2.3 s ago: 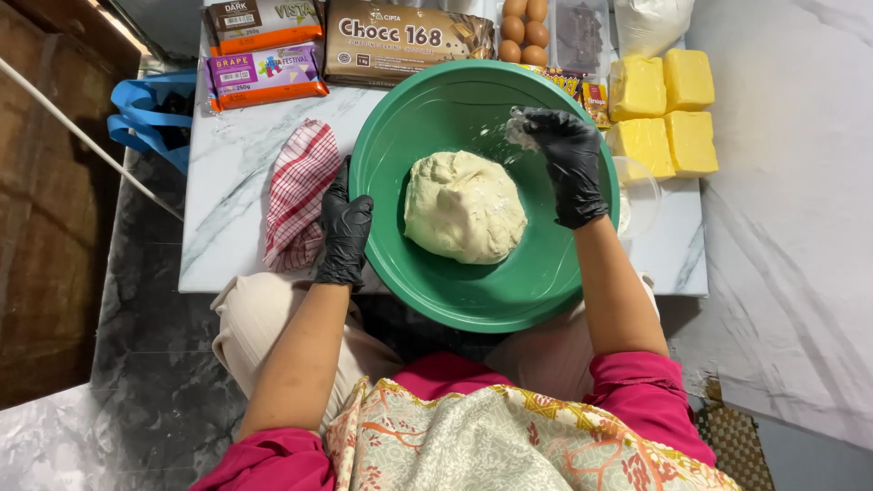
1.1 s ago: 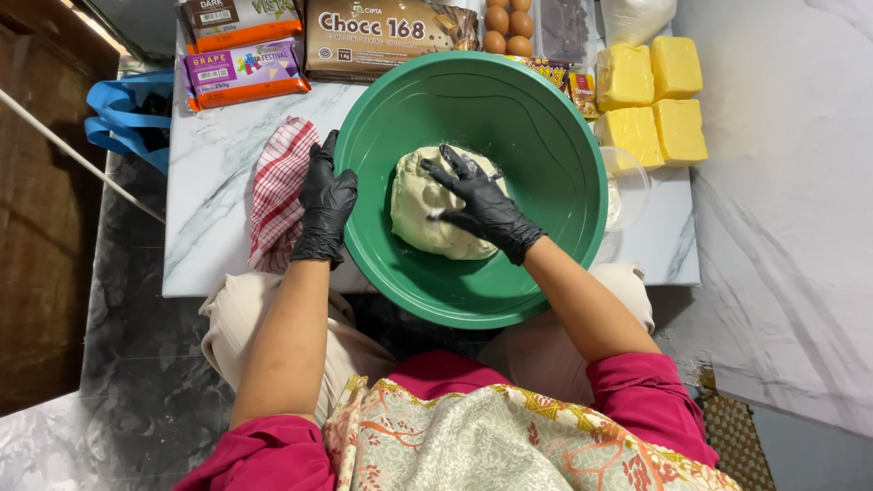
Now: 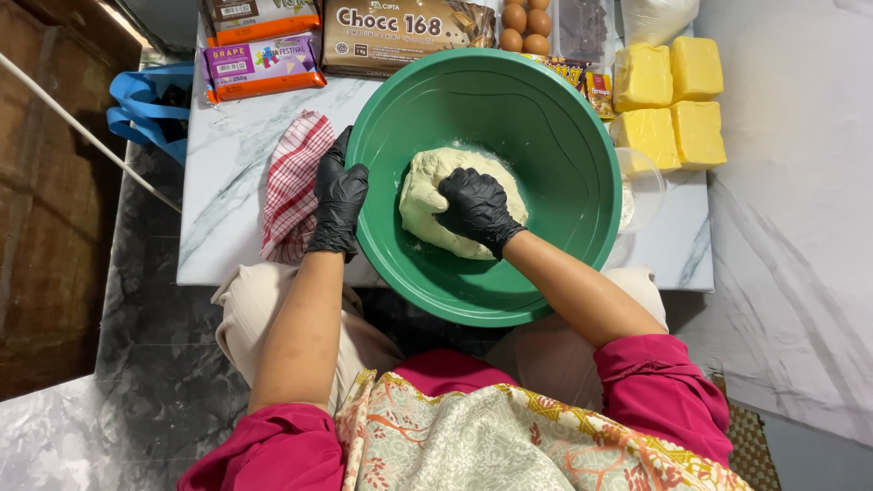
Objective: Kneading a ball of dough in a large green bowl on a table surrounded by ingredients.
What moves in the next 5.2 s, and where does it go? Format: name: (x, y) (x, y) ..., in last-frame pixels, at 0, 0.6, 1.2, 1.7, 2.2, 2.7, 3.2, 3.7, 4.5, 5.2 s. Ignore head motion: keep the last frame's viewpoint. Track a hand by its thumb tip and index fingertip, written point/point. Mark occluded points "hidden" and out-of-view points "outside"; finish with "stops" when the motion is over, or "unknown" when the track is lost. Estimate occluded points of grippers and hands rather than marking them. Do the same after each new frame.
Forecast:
pale dough ball: (461, 203) (455, 201) (455, 204) (445, 207) (457, 198) (429, 207) (444, 204) (458, 191) (455, 205) (462, 231)
large green plastic bowl: (483, 187) (482, 188) (484, 188) (482, 188) (486, 190) (483, 190) (486, 196) (490, 193) (487, 194) (492, 205)
right hand: (432, 212)/(449, 197) (439, 244)/(423, 154) (429, 198)/(440, 189) (455, 249)/(453, 187) (484, 155)/(487, 172) (428, 219)/(444, 199) (464, 197)/(475, 168) (492, 160)/(501, 161) (399, 171)/(421, 165) (461, 268)/(460, 245)

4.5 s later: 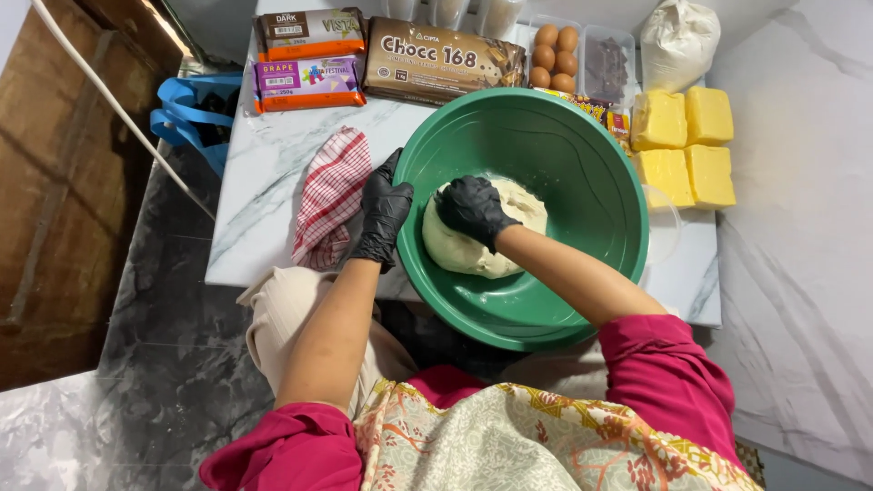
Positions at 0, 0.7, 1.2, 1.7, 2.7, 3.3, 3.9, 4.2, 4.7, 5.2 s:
pale dough ball: (484, 228) (490, 253) (484, 226) (489, 239) (486, 248) (491, 247) (502, 246) (493, 228) (498, 242) (540, 247)
large green plastic bowl: (518, 220) (523, 230) (522, 224) (527, 239) (511, 220) (509, 217) (527, 218) (521, 216) stops
left hand: (406, 184)/(404, 151) (413, 193)/(413, 152) (413, 193)/(412, 152) (435, 243)/(397, 214) (402, 189)/(399, 152) (404, 214)/(386, 193) (412, 212)/(406, 151) (406, 208)/(400, 150) (407, 205)/(400, 156) (411, 208)/(403, 162)
right hand: (434, 192)/(454, 188) (487, 288)/(487, 266) (463, 206)/(468, 191) (496, 181)/(491, 174) (500, 283)/(506, 279) (423, 269)/(427, 258) (440, 285)/(450, 250) (426, 189)/(439, 179) (445, 258)/(458, 258) (562, 262)/(574, 259)

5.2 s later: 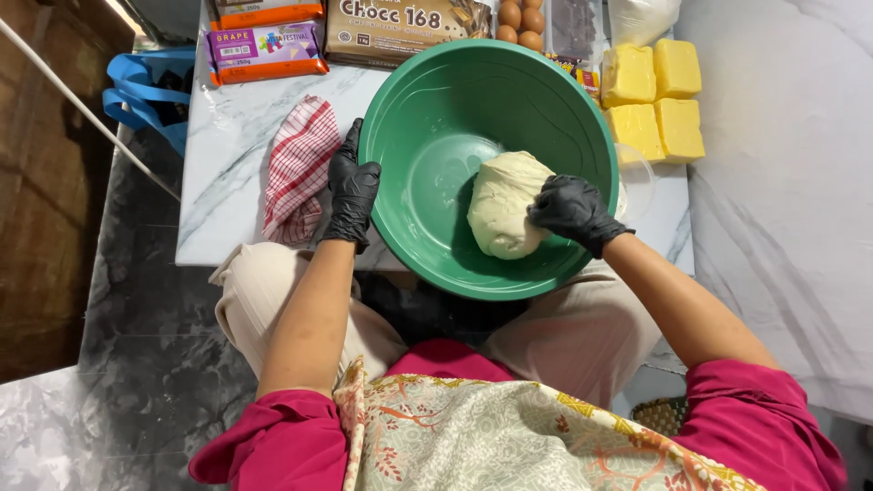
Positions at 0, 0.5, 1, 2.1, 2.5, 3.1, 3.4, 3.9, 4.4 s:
pale dough ball: (510, 203) (505, 188) (487, 178) (514, 180) (519, 149) (464, 176) (496, 188) (516, 169) (479, 157)
large green plastic bowl: (487, 169) (489, 169) (490, 170) (492, 171) (494, 157) (493, 168) (492, 188) (497, 178) (497, 177)
left hand: (377, 171)/(366, 124) (377, 175)/(367, 120) (374, 162)/(361, 115) (387, 149)/(370, 107) (383, 153)/(377, 97) (379, 148)/(373, 95) (380, 153)/(383, 101) stops
right hand: (532, 216)/(544, 212) (473, 189)/(502, 136) (429, 149)/(447, 138) (477, 222)/(526, 163) (495, 175)/(530, 110) (429, 229)/(421, 217) (500, 191)/(501, 163) (516, 170)/(551, 169) (445, 117)/(460, 112)

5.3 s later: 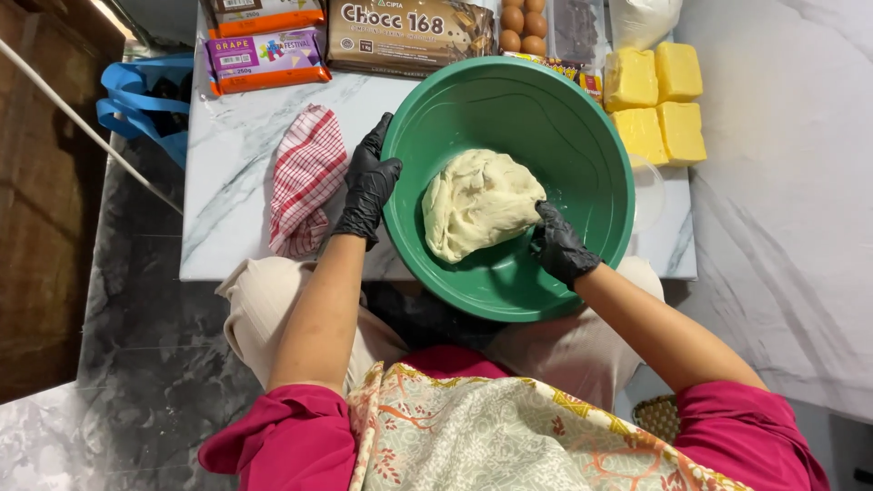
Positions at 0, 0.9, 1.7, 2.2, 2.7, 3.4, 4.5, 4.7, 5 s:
pale dough ball: (480, 203) (451, 204) (477, 220) (510, 242) (489, 209) (488, 197) (480, 222) (479, 203) (475, 192)
left hand: (395, 167)/(392, 115) (390, 164)/(386, 116) (391, 164)/(389, 115) (393, 168)/(394, 119) (394, 176)/(395, 114) (403, 204)/(383, 151) (405, 169)/(400, 129) stops
right hand: (527, 209)/(525, 197) (409, 251)/(411, 231) (453, 160)/(448, 165) (487, 279)/(495, 271) (436, 180)/(447, 173) (567, 153)/(567, 145) (458, 223)/(478, 226) (458, 163)/(474, 169) (468, 132)/(483, 128)

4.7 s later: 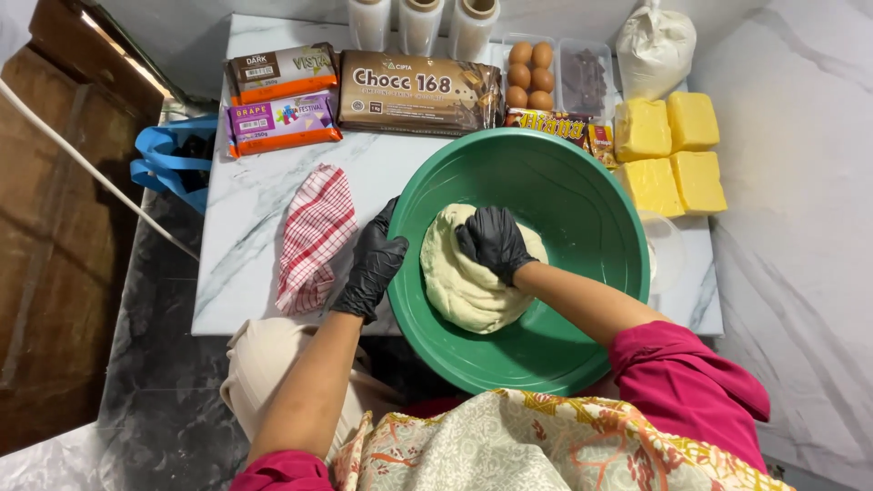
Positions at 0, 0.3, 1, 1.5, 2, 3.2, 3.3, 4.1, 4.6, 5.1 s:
pale dough ball: (482, 269) (480, 254) (476, 270) (492, 288) (486, 264) (478, 268) (478, 268) (478, 268) (478, 268) (483, 254)
left hand: (406, 238)/(403, 199) (407, 238)/(402, 203) (412, 219)/(409, 183) (403, 228)/(404, 194) (406, 235)/(402, 192) (555, 317)/(547, 296) (556, 322)/(549, 305) (559, 300)/(539, 274) (549, 326)/(544, 311) (411, 218)/(396, 181)
right hand: (461, 229)/(477, 235) (473, 195)/(488, 192) (436, 213)/(442, 215) (476, 313)/(500, 308) (454, 279)/(450, 239) (560, 185)/(524, 174) (553, 187)/(520, 177) (467, 216)/(507, 158) (470, 228)/(482, 191) (537, 188)/(527, 199)

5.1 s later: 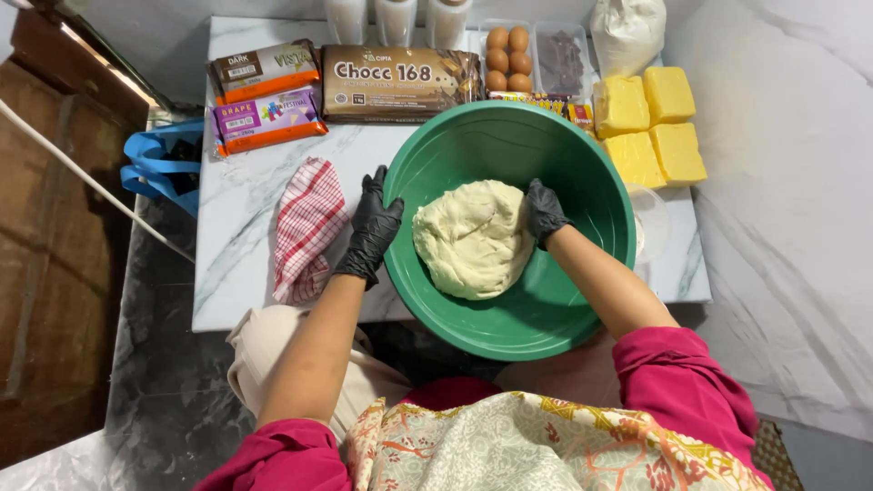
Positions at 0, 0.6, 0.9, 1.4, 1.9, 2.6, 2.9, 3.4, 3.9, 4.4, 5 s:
pale dough ball: (473, 239) (458, 259) (468, 267) (475, 265) (510, 270) (475, 234) (478, 249) (482, 239) (481, 270) (483, 273) (481, 257)
left hand: (400, 204)/(382, 169) (393, 205)/(390, 172) (395, 208)/(391, 176) (392, 209)/(389, 175) (394, 212)/(390, 178) (393, 222)/(376, 191) (435, 290)/(384, 270) (401, 203)/(395, 165) (397, 207)/(388, 171) (396, 207)/(388, 172) (398, 218)/(392, 176)
right hand: (522, 169)/(513, 181) (449, 279)/(451, 275) (512, 259)/(501, 261) (410, 257)/(413, 256) (488, 322)/(497, 311) (406, 233)/(420, 216) (491, 217)/(491, 207) (492, 164)/(492, 173) (481, 258)/(497, 269) (438, 280)/(437, 246) (454, 258)/(448, 223)

